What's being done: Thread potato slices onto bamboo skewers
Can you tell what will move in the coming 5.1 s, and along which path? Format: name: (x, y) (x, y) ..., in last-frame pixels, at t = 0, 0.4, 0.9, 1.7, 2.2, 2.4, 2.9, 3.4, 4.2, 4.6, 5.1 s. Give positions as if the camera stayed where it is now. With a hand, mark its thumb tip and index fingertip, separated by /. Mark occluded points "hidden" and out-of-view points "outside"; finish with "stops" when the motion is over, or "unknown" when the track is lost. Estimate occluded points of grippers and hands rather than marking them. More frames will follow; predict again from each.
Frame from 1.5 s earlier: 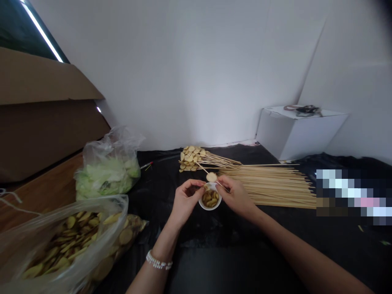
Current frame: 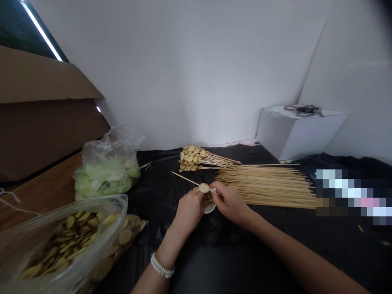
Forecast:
bamboo skewer with a potato slice: (203, 188) (202, 190) (202, 190) (201, 191) (204, 188) (202, 190) (204, 188) (214, 175) (210, 180) (212, 180) (214, 181)
white paper cup: (209, 205) (208, 208) (208, 207) (210, 209) (210, 206) (209, 208) (210, 207) (209, 197) (207, 202) stops
potato slice: hidden hidden hidden hidden hidden hidden hidden (199, 184) (193, 185) (191, 186) (189, 183)
left hand: (202, 198)/(206, 196) (204, 198)/(208, 196) (205, 200)/(211, 194) (204, 202)/(204, 198) (205, 198)/(206, 194) (206, 200)/(209, 191) (206, 199)/(210, 189) (196, 182)/(198, 183) (193, 184)/(195, 181) (190, 184)/(192, 181) (189, 186)/(187, 180)
right hand: (214, 194)/(208, 193) (212, 195)/(207, 196) (213, 195)/(208, 196) (212, 197)/(206, 196) (213, 194)/(208, 194) (213, 195)/(207, 196) (213, 194)/(209, 194) (216, 185)/(214, 187) (213, 186)/(215, 194) (215, 185)/(217, 193) (220, 185)/(220, 190)

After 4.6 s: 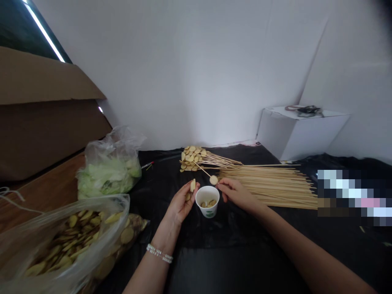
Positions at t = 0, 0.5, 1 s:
right hand: (216, 184)/(218, 193) (221, 185)/(221, 190) (213, 194)/(212, 194)

